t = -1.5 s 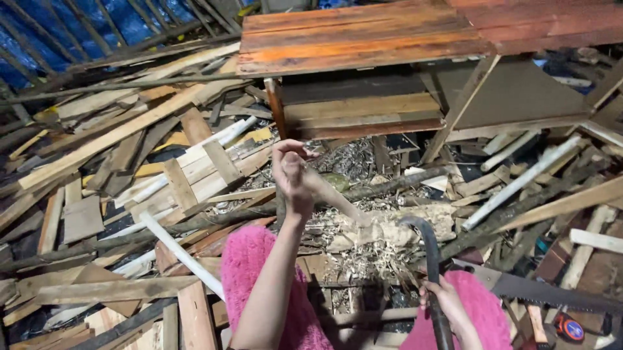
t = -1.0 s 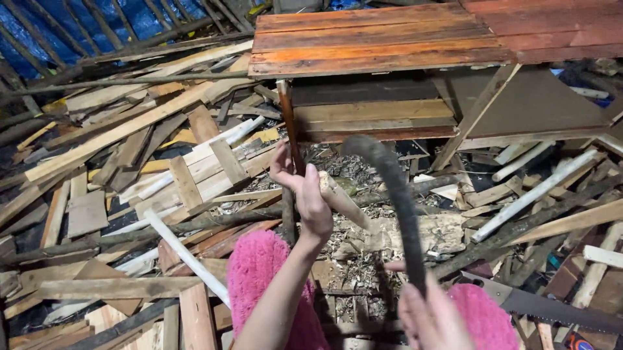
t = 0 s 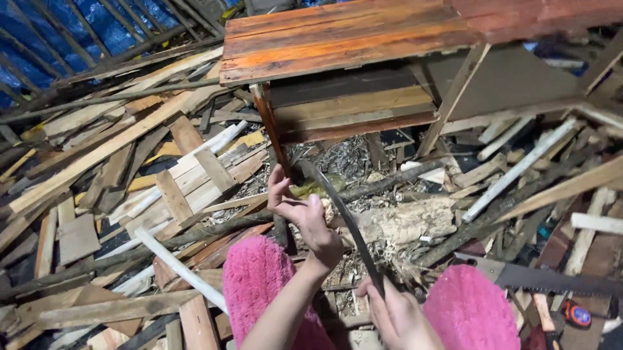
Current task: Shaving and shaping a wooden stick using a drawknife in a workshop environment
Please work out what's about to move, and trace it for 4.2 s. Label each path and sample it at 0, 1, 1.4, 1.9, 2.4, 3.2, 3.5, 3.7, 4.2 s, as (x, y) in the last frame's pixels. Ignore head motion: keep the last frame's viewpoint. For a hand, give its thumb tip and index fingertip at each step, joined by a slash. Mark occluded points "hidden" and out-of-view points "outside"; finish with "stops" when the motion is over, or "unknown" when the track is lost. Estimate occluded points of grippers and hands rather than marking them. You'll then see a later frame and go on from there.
peeled wooden stick: (336, 218) (361, 226) (350, 228) (341, 220) (349, 215) (342, 210) (341, 207) (340, 213) (346, 213)
curved billhook knife: (362, 248) (374, 268) (377, 271) (370, 272) (351, 275) (368, 280) (361, 273) (378, 266) (385, 270)
left hand: (320, 202)/(289, 180) (326, 214)/(302, 193) (325, 222)/(309, 209) (304, 209)/(282, 193) (302, 206)/(274, 185) (302, 198)/(270, 171) (302, 196)/(273, 172) (308, 201)/(276, 177) (302, 199)/(286, 190)
right hand: (373, 296)/(361, 293) (376, 299)/(375, 274) (384, 303)/(376, 286) (383, 288)/(365, 300) (376, 306)/(365, 328) (379, 294)/(369, 318) (380, 295)/(374, 315) (386, 277)/(380, 298) (389, 274)/(386, 293)

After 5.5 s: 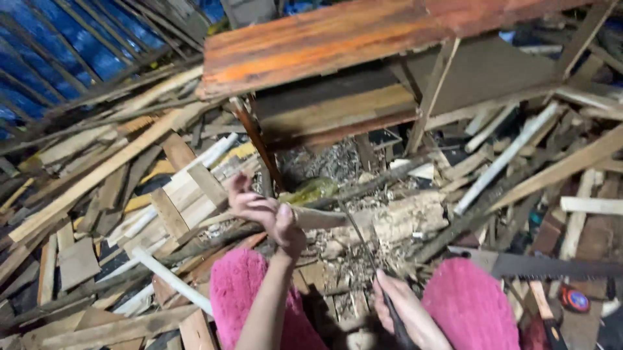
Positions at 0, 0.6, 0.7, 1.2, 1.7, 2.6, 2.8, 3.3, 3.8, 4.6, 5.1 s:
peeled wooden stick: (319, 219) (327, 220) (326, 222) (315, 218) (300, 210) (311, 216) (311, 211) (308, 219) (307, 217) (319, 210) (326, 204)
curved billhook knife: (374, 267) (353, 271) (372, 279) (359, 264) (364, 265) (344, 257) (342, 256) (357, 262) (376, 264) (371, 261) (373, 255)
left hand: (286, 209)/(264, 201) (293, 210)/(267, 196) (291, 208)/(267, 198) (277, 202)/(252, 172) (265, 192)/(237, 168) (280, 201)/(253, 171) (279, 199)/(250, 173) (284, 206)/(253, 170) (273, 198)/(262, 191) (308, 206)/(300, 195) (309, 198)/(302, 189)
right hand: (379, 277)/(377, 299) (369, 284)/(367, 306) (373, 272)/(371, 293) (363, 267)/(363, 286) (363, 257)/(363, 278) (358, 276)/(354, 300) (359, 283)/(357, 300) (370, 281)/(368, 303) (386, 268)/(384, 289) (383, 275)/(378, 297) (384, 271)/(381, 294)

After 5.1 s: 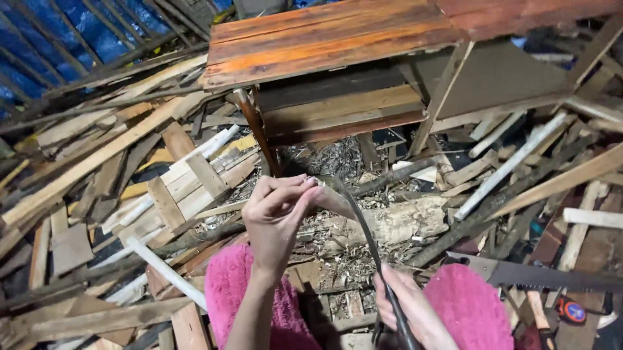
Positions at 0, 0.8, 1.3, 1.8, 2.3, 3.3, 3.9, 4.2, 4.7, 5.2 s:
peeled wooden stick: (333, 201) (339, 203) (333, 197) (329, 199) (332, 206) (342, 210) (333, 206) (332, 207) (328, 218) (336, 222)
left hand: (316, 195)/(309, 185) (303, 191)/(299, 175) (314, 192)/(310, 177) (313, 198)/(310, 182) (310, 195)/(308, 180) (324, 202)/(314, 188) (331, 208)/(312, 200) (329, 205)/(311, 191) (317, 202)/(308, 189) (326, 210)/(317, 194)
right hand: (386, 271)/(381, 295) (380, 270)/(374, 290) (382, 264)/(376, 285) (387, 267)/(380, 290) (387, 266)/(383, 287) (390, 274)/(387, 297) (392, 279)/(385, 305) (390, 277)/(384, 300) (391, 274)/(385, 295) (396, 281)/(389, 304)

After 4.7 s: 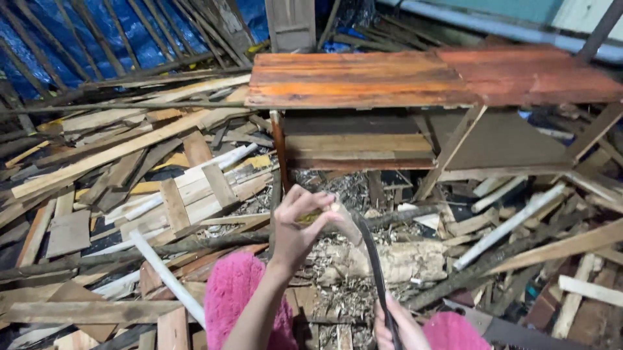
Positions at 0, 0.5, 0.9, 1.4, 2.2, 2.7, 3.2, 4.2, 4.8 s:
peeled wooden stick: (347, 225) (353, 230) (347, 219) (351, 224) (345, 219) (350, 221) (361, 221) (358, 243) (367, 239)
curved billhook knife: (378, 275) (380, 273) (378, 278) (385, 272) (379, 266) (383, 272) (402, 252) (366, 286) (371, 274)
left hand: (338, 208)/(331, 195) (345, 217)/(339, 201) (344, 210)/(332, 200) (342, 209)/(335, 196) (330, 207)/(323, 196) (339, 216)/(339, 208) (349, 218)/(346, 210) (353, 259)/(350, 254) (366, 266)/(364, 263)
right hand: (391, 293)/(384, 313) (395, 301)/(386, 322) (390, 295)/(381, 318) (400, 304)/(388, 328) (377, 293)/(369, 293) (381, 306)/(374, 297) (397, 293)/(389, 287) (372, 338)/(375, 317) (382, 332)/(386, 307)

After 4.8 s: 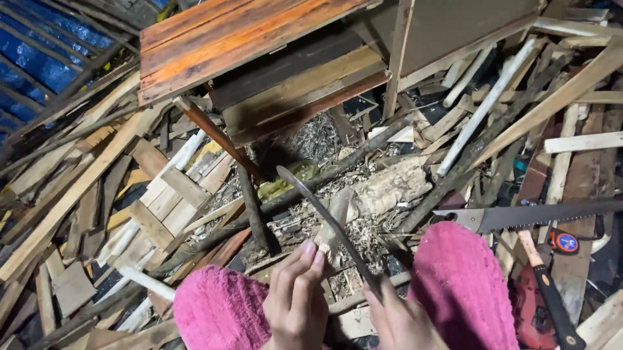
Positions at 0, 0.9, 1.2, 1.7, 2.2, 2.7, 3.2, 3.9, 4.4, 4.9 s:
peeled wooden stick: (333, 222) (322, 221) (320, 214) (321, 217) (363, 253) (363, 253) (396, 216) (90, 296) (5, 314) (212, 220)
curved billhook knife: (352, 251) (345, 238) (355, 240) (346, 252) (385, 229) (425, 266) (469, 256) (418, 233) (353, 239) (348, 238)
left hand: (322, 265)/(319, 263) (300, 236)/(296, 237) (297, 227)/(289, 222) (305, 234)/(283, 235) (286, 216)/(286, 215) (361, 222)/(360, 224) (394, 194)/(384, 186) (310, 173)/(297, 150) (251, 212)/(247, 213) (242, 221)/(218, 199)
right hand: (375, 306)/(374, 279) (364, 282)/(364, 252) (363, 278)/(352, 271) (358, 289)/(352, 285) (387, 266)/(379, 262) (417, 260)/(414, 268) (463, 277)/(453, 278) (423, 275)/(409, 282) (361, 268)/(355, 254) (353, 257)/(351, 260)

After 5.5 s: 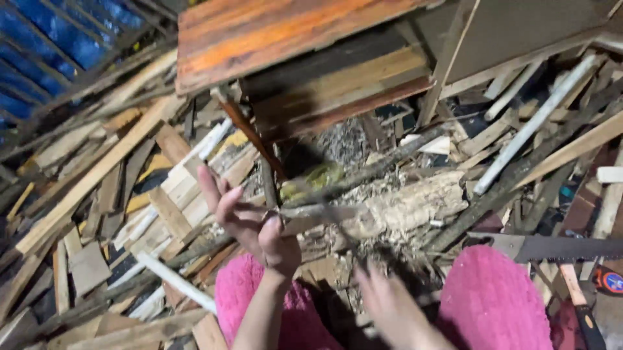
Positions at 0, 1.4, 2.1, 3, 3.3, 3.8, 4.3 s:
peeled wooden stick: (317, 218) (285, 248) (281, 295) (293, 296) (304, 270) (335, 245) (327, 194)
curved billhook knife: (354, 255) (341, 245) (347, 260) (366, 235) (361, 253) (372, 240) (380, 234)
left hand: (274, 217)/(247, 186) (270, 209)/(233, 197) (272, 218)/(243, 214) (277, 218)/(251, 219) (281, 222)/(250, 214) (278, 221)/(249, 211) (267, 128)/(256, 119)
right hand: (365, 279)/(364, 263) (363, 292)/(357, 276) (365, 297)/(360, 289) (371, 270)/(368, 269) (373, 290)/(368, 287) (375, 266)/(375, 263) (379, 243)/(378, 251)

